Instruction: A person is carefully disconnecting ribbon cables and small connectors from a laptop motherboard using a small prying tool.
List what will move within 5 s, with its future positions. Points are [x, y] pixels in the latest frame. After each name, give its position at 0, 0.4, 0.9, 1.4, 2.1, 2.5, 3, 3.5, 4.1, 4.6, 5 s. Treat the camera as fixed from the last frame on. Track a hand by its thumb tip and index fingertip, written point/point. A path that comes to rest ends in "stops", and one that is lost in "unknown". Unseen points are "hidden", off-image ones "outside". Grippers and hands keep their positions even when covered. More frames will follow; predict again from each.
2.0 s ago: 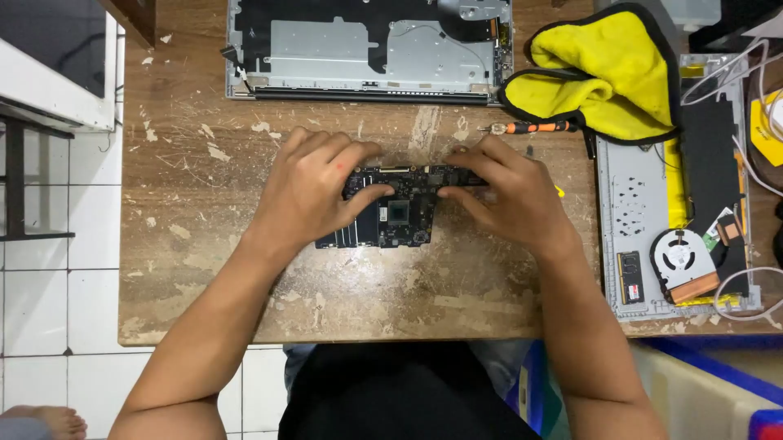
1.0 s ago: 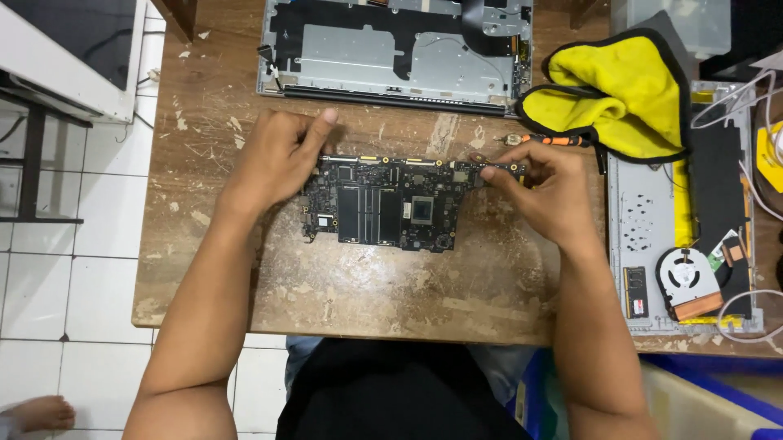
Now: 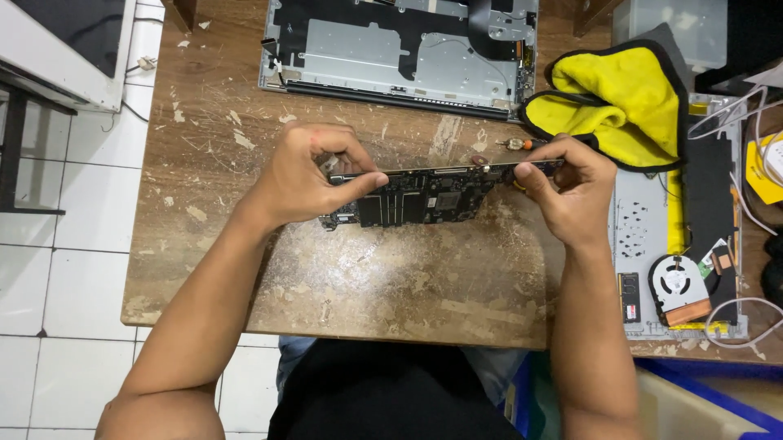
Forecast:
black laptop motherboard: [422, 197] [430, 200] [431, 197] [422, 215] [430, 237] [402, 214] [377, 249] [375, 261] [380, 247] [377, 242] [374, 242]
yellow-handled small brush: [519, 183] [519, 183] [519, 183] [519, 183] [519, 183] [519, 183] [519, 183] [519, 183] [518, 183] [487, 194] [475, 192]
left hand: [381, 177]/[372, 175] [389, 185]/[379, 187] [381, 155]/[380, 131] [376, 165]/[370, 125] [392, 160]/[399, 134] [397, 161]/[406, 141] [393, 202]/[408, 184] [391, 223]/[407, 209] [399, 203]/[412, 193] [394, 197]/[405, 190] [399, 199]/[413, 187]
right hand: [517, 161]/[526, 161] [499, 175]/[516, 175] [513, 152]/[522, 160] [490, 233]/[488, 234] [445, 205]/[439, 201] [425, 236]/[422, 224] [458, 229]/[460, 230] [466, 263]/[461, 257] [491, 172]/[503, 162] [461, 185]/[450, 179] [446, 194]/[443, 190]

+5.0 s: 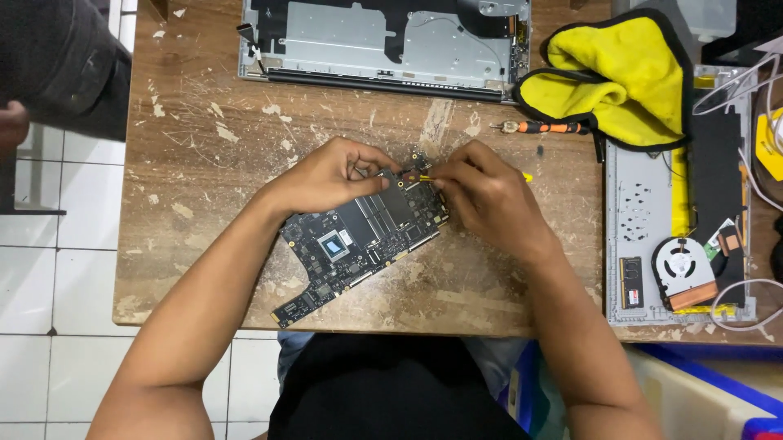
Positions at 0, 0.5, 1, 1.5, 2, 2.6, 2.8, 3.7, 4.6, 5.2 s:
black laptop motherboard: [365, 233] [369, 233] [370, 235] [372, 235] [372, 236] [367, 241] [368, 241] [372, 238] [378, 224] [375, 228]
yellow-handled small brush: [467, 177] [464, 174] [480, 165] [485, 160] [494, 154] [488, 164] [486, 163] [506, 160] [480, 181] [476, 189]
left hand: [388, 187]/[403, 175] [378, 186]/[396, 175] [382, 190]/[398, 179] [382, 189]/[396, 178] [380, 190]/[394, 178] [383, 197]/[398, 188] [381, 196]/[397, 188] [387, 193]/[404, 180] [380, 165]/[398, 156] [381, 171]/[400, 161]
right hand: [438, 180]/[434, 177] [435, 173]/[428, 173] [450, 159]/[449, 160] [460, 156]/[455, 154] [466, 146]/[462, 146] [456, 161]/[460, 159] [452, 159]/[454, 159] [467, 149]/[472, 150] [452, 170]/[456, 168] [449, 187]/[449, 184]

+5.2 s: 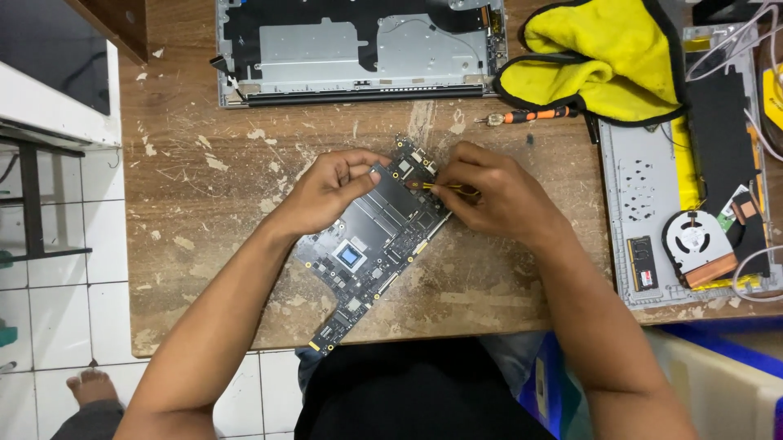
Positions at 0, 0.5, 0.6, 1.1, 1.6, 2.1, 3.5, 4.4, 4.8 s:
yellow-handled small brush: [462, 189] [456, 196] [463, 186] [465, 195] [470, 192] [470, 183] [491, 181] [477, 186] [467, 187]
left hand: [369, 181]/[387, 169] [375, 180]/[392, 167] [376, 183]/[393, 168] [384, 189]/[392, 161] [387, 187]/[389, 149] [387, 188]/[395, 163] [386, 178]/[411, 169] [388, 182]/[411, 173] [392, 171]/[413, 162]
right hand: [438, 189]/[437, 187] [433, 197]/[434, 196] [438, 186]/[439, 184] [437, 189]/[441, 187] [444, 189]/[446, 190] [443, 180]/[447, 182] [451, 197]/[468, 193] [434, 202]/[454, 198] [426, 199]/[444, 195]

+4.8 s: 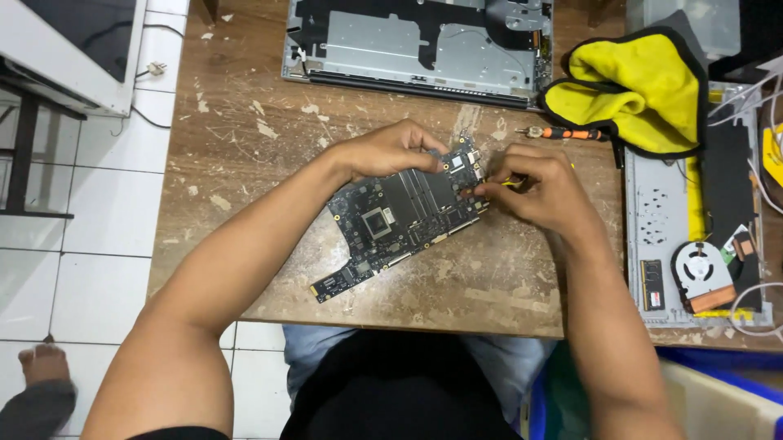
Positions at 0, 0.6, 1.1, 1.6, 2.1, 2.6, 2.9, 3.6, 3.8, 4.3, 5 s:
yellow-handled small brush: [513, 183] [514, 181] [530, 160] [522, 166] [519, 159] [522, 156] [549, 146] [542, 147] [519, 156] [518, 153] [543, 145]
left hand: [436, 162]/[455, 157] [440, 155]/[456, 150] [437, 163]/[456, 158] [444, 161]/[462, 150] [447, 162]/[468, 148] [443, 164]/[466, 154] [443, 165]/[467, 153] [448, 169]/[471, 162] [446, 170]/[473, 164] [445, 173]/[473, 160] [442, 174]/[470, 158]
right hand: [470, 190]/[488, 188] [475, 188]/[497, 189] [498, 155]/[504, 156] [491, 161]/[507, 165] [478, 156]/[495, 162] [483, 163]/[498, 165] [514, 141]/[525, 149] [505, 138]/[514, 144] [481, 152]/[490, 156] [482, 151]/[489, 149] [510, 135]/[512, 139]

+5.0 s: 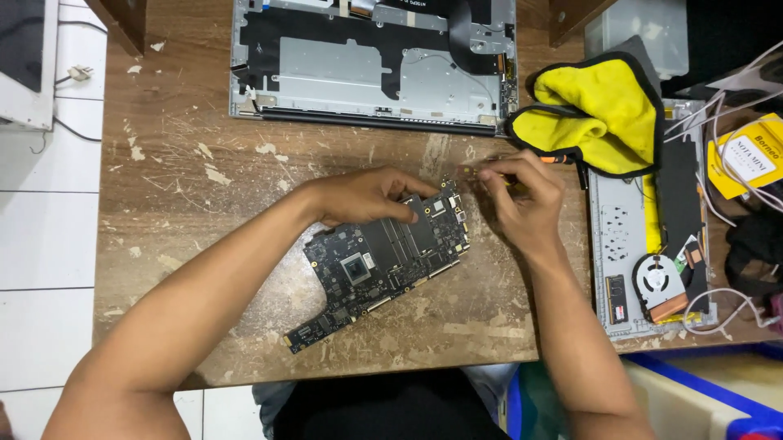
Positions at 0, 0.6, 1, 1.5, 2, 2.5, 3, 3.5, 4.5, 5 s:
black laptop motherboard: [384, 257] [385, 254] [385, 256] [382, 257] [383, 257] [385, 257] [384, 260] [391, 249] [403, 246] [405, 247]
yellow-handled small brush: [514, 178] [497, 184] [492, 189] [482, 200] [485, 206] [495, 195] [493, 193] [484, 210] [501, 219] [513, 208]
left hand: [416, 217]/[442, 194] [416, 213]/[439, 192] [410, 210]/[436, 193] [404, 205]/[436, 196] [402, 205]/[435, 193] [401, 210]/[437, 198] [397, 212]/[434, 199] [422, 207]/[444, 188] [423, 194]/[437, 179] [426, 199]/[432, 181]
right hand: [481, 169]/[483, 172] [470, 176]/[471, 180] [465, 184]/[468, 182] [450, 202]/[451, 201] [445, 210]/[455, 210] [456, 191]/[468, 190] [449, 186]/[462, 189] [449, 204]/[469, 210] [475, 220]/[487, 221] [486, 220]/[484, 216]

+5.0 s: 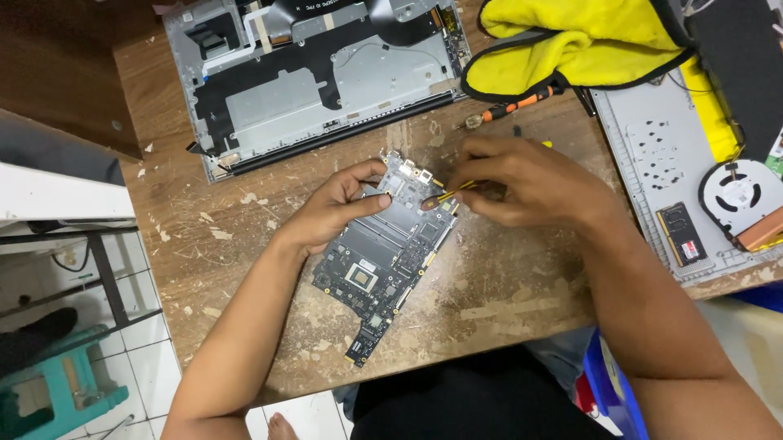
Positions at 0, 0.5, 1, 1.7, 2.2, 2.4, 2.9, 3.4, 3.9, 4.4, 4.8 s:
yellow-handled small brush: [486, 176] [473, 166] [482, 165] [481, 171] [476, 176] [477, 176] [492, 173] [479, 174] [464, 181] [474, 178] [460, 184]
left hand: [389, 198]/[394, 176] [390, 203]/[396, 180] [394, 210]/[400, 185] [394, 212]/[402, 185] [401, 214]/[401, 191] [398, 215]/[399, 189] [395, 209]/[401, 187] [395, 208]/[403, 186] [394, 208]/[405, 192] [396, 206]/[414, 189] [397, 204]/[413, 194]
right hand: [458, 199]/[457, 195] [446, 188]/[447, 190] [435, 183]/[455, 184] [423, 200]/[458, 188] [417, 200]/[453, 190] [417, 203]/[454, 191] [438, 200]/[462, 190] [420, 213]/[451, 187] [408, 227]/[439, 204] [412, 211]/[446, 188] [402, 212]/[431, 195]

